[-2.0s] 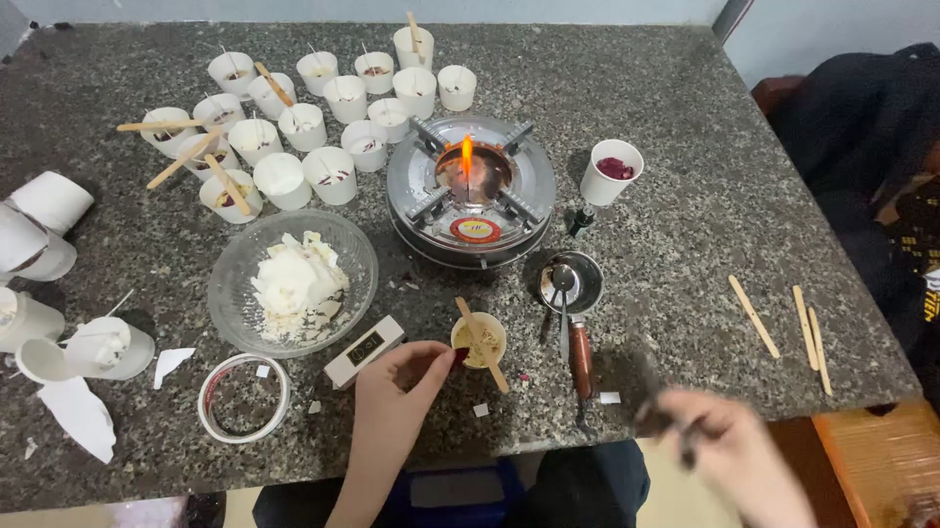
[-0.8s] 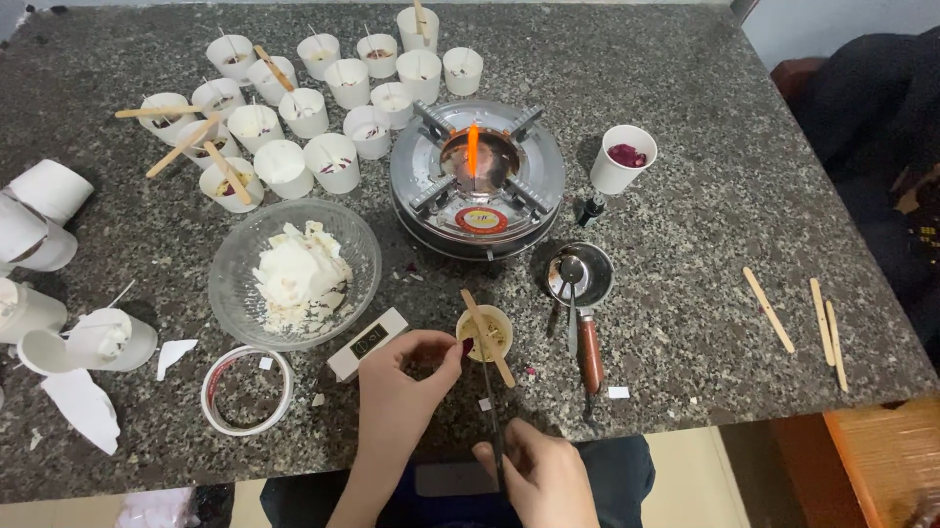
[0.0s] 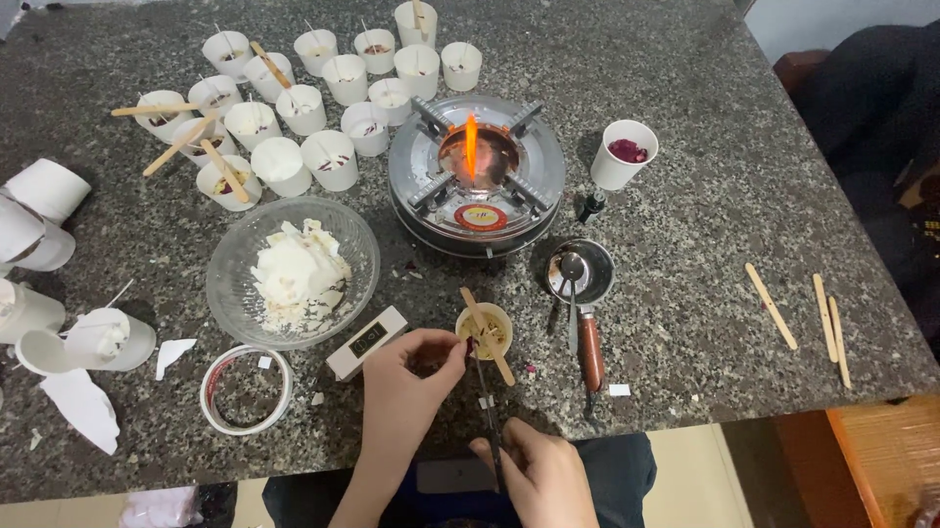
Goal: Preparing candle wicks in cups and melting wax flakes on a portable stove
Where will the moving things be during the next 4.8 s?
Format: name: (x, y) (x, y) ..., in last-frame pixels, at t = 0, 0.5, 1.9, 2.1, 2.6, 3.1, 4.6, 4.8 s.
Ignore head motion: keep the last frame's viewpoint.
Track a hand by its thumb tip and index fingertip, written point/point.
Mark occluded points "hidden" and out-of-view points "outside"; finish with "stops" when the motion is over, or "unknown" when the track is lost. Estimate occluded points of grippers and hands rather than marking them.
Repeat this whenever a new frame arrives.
left hand: (463, 348)/(469, 347) (467, 346)/(473, 346) (466, 344)/(466, 330) (464, 344)/(469, 341) (455, 339)/(462, 329) (468, 340)/(473, 330) (466, 344)/(450, 337) (466, 344)/(452, 336)
right hand: (474, 438)/(524, 461) (475, 438)/(523, 463) (495, 451)/(525, 463) (483, 440)/(527, 464) (478, 448)/(524, 469) (483, 443)/(530, 464) stops

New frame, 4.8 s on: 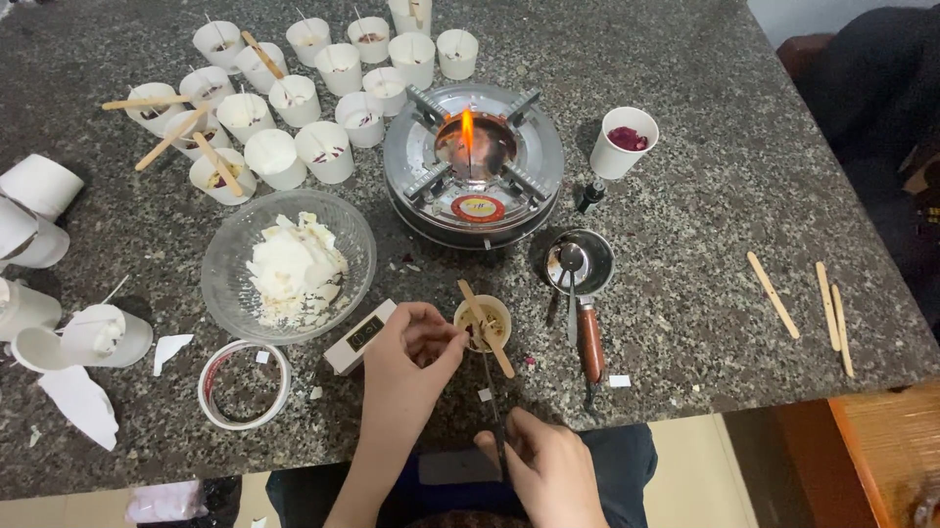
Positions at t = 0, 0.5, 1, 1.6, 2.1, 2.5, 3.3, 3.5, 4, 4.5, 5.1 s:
black-handled scissors: (495, 411) (492, 411) (489, 411) (492, 411) (492, 408) (505, 416) (529, 429) (530, 429) (535, 423) (558, 408) (692, 327)
left hand: (463, 337)/(449, 329) (467, 341)/(449, 332) (465, 343)/(457, 328) (464, 341)/(451, 326) (464, 339)/(450, 332) (473, 337)/(474, 326) (482, 331)/(477, 326) (478, 332)/(472, 331) (465, 331)/(470, 321) (472, 332)/(467, 328) (460, 330)/(454, 298)
right hand: (482, 434)/(527, 453) (479, 434)/(526, 454) (484, 446)/(527, 461) (476, 440)/(529, 460) (478, 439)/(529, 458) (489, 437)/(538, 462) (536, 446)/(566, 457) (522, 440)/(568, 455) (527, 442)/(569, 457) (553, 440)/(574, 464) (684, 349)/(705, 360)

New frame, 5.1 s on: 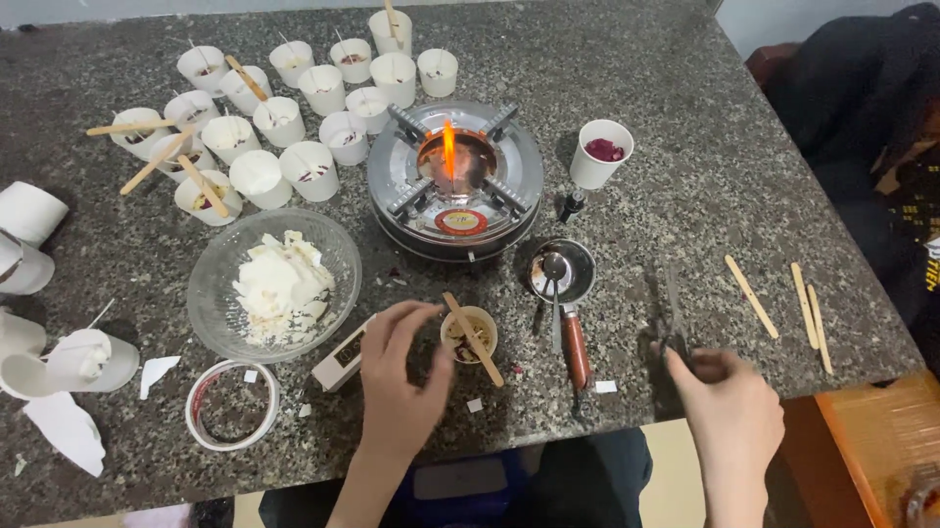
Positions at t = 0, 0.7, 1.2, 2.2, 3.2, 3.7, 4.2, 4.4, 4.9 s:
black-handled scissors: (674, 330) (655, 322) (651, 316) (642, 313) (651, 314) (646, 313) (648, 319) stops
paper cup of yellow wax with wooden stick: (468, 334) (467, 335) (460, 333) (127, 241) (159, 223) stops
white paper cup with wick: (101, 362) (101, 362) (101, 362) (101, 362) (101, 362) (85, 372) (323, 344) (376, 357) (454, 354)
left hand: (447, 342)/(440, 310) (486, 369)/(434, 316) (476, 369)/(426, 314) (151, 258)/(36, 238) (94, 260)/outside (93, 383)/(79, 383) (330, 392)/(269, 346) (374, 399)/(343, 353) (441, 384)/(452, 361)
right hand: (668, 352)/(689, 362) (654, 349)/(693, 351) (653, 341)/(683, 343) (654, 347)/(675, 333) (651, 345)/(679, 330) (651, 347)/(679, 332) (652, 349)/(680, 333) (645, 350)/(670, 335) (463, 352)/(463, 333)

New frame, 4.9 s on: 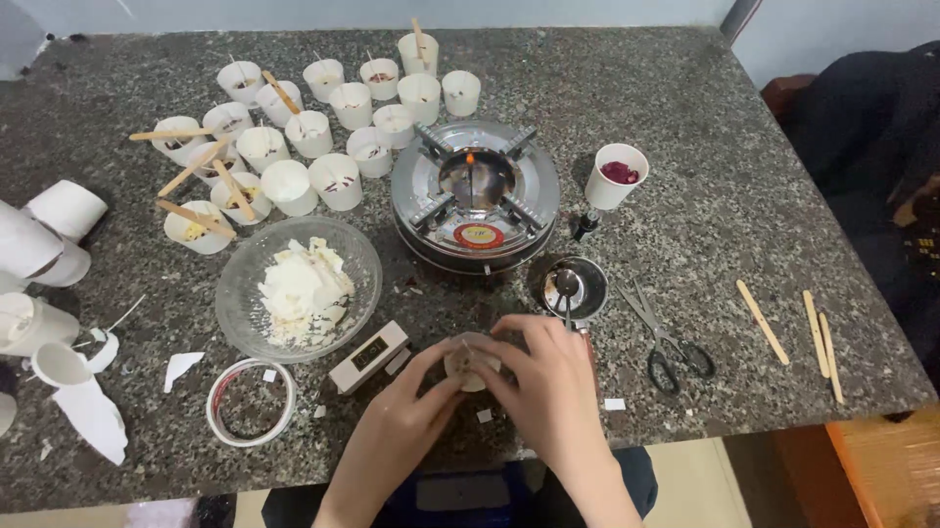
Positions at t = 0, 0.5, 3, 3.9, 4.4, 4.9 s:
white paper cup with wick: (472, 362) (470, 359) (114, 278) stops
empty white paper cup: hidden hidden hidden (473, 360) (459, 366) (440, 373)
small steel saucepan with wooden handle: (574, 289) (574, 289) (574, 289) (572, 285) (530, 247) (479, 162)
metal spoon: (567, 296) (567, 296) (567, 296) (567, 296) (531, 271) (470, 187)
left hand: (456, 392)/(468, 370) (490, 386)/(448, 303) unknown
right hand: (479, 361)/(479, 343) (476, 360)/(478, 346) (512, 427)/(514, 413) (570, 366)/(583, 357) (544, 333)/(554, 353) (489, 238)/(504, 244)

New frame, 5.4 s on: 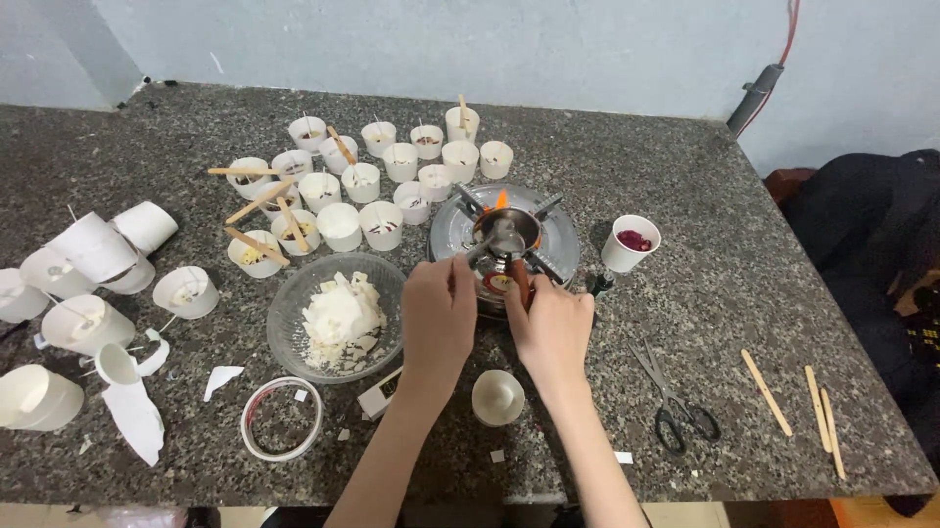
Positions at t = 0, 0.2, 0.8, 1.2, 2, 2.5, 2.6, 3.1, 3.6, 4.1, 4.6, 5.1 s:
metal spoon: (488, 246) (484, 248) (476, 276) (482, 302) (398, 320) (367, 337) (367, 338) (364, 340) (391, 307) (538, 229) (531, 231) (528, 238)
left hand: (452, 252)/(466, 304) (442, 263)/(463, 306) (429, 295)/(459, 331) (445, 341)/(459, 371) (350, 396)/(309, 306) (340, 386)/(313, 357) (342, 386)/(320, 363) (357, 391)/(320, 362) (351, 380)/(302, 346) (336, 335)/(328, 332) (322, 329)/(302, 336) (369, 382)/(298, 306)
right hand: (513, 283)/(525, 295) (502, 294)/(530, 304) (526, 313)/(553, 324) (478, 351)/(458, 312) (422, 297)/(410, 305) (389, 316)/(390, 339) (388, 316)/(388, 334) (394, 316)/(381, 322) (440, 293)/(418, 297) (579, 222)/(555, 225) (569, 233)/(556, 231) (573, 237)/(546, 236)

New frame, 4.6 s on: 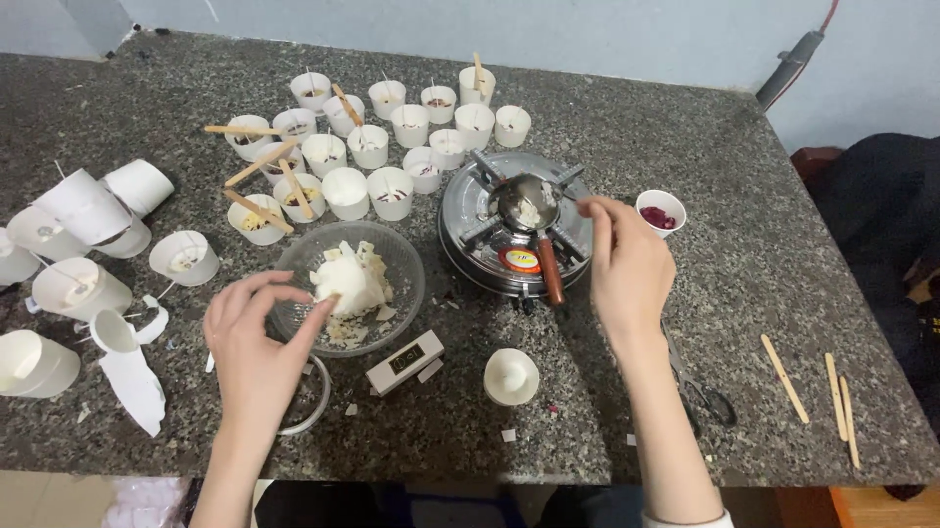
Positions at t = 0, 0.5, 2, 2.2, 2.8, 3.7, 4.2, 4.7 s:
metal spoon: (555, 204) (552, 211) (362, 324) (393, 294) (396, 282) (396, 266) (408, 280) (421, 300)
left hand: (329, 302)/(308, 309) (379, 358)/(304, 277) (366, 360)/(309, 314) (383, 368)/(304, 288) (279, 310)/(266, 259) (311, 273)/(277, 240) (382, 356)/(357, 325) (385, 354)/(375, 325)
right hand: (599, 207)/(583, 205) (604, 211)/(573, 210) (400, 296)/(381, 307) (436, 268)/(410, 278) (416, 280)/(416, 278) (426, 274)/(417, 260) (429, 259)/(422, 266) (448, 263)/(429, 288)

